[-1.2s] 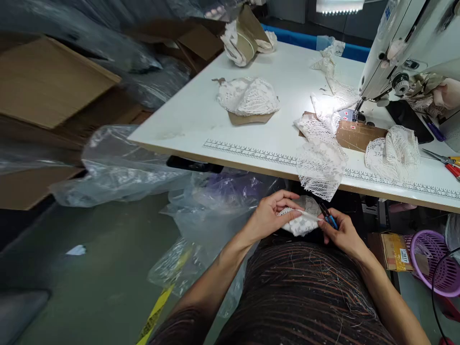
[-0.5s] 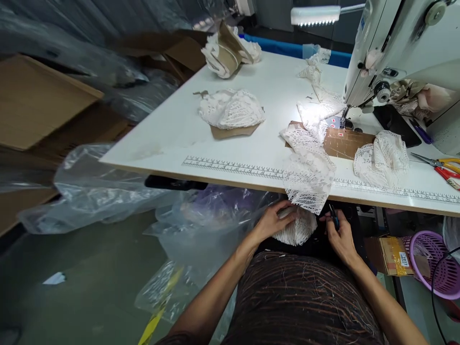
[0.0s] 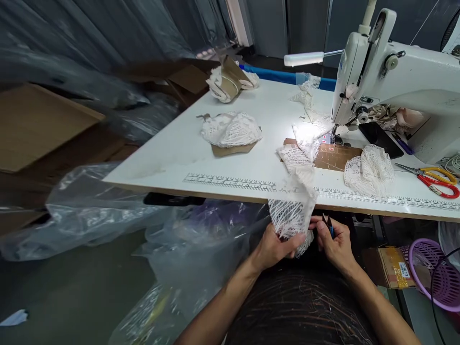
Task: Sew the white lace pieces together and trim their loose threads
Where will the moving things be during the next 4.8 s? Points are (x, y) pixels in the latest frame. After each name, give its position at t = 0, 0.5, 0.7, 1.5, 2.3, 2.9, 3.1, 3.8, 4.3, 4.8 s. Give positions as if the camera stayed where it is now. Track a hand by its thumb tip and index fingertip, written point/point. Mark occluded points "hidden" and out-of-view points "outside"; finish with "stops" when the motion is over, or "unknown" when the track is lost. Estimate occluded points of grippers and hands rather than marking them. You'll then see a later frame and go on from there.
blue thread snips: (328, 226) (320, 235) (317, 241) (317, 240) (300, 227) (308, 222) (312, 219) (320, 300) hidden hidden
white lace piece: (303, 241) (294, 240) (293, 248) (286, 259) (286, 246) (284, 247) (286, 247) (286, 279) (279, 264) (275, 258)
left hand: (309, 236)/(302, 245) (292, 240)/(287, 239) (291, 234)/(293, 219) (303, 237)/(305, 232) (291, 232)/(296, 236) (288, 229)/(287, 239) (290, 230)/(289, 239) (299, 256)/(306, 249) (293, 246)/(297, 247) (290, 243)/(290, 250)
right hand: (317, 222)/(304, 226) (297, 239)/(304, 241) (301, 242)/(306, 252) (300, 242)/(304, 249) (294, 221)/(297, 239) (294, 222)/(296, 237) (297, 217)/(300, 227) (309, 300)/(305, 314) (299, 236)/(307, 255) (292, 239)/(303, 253)

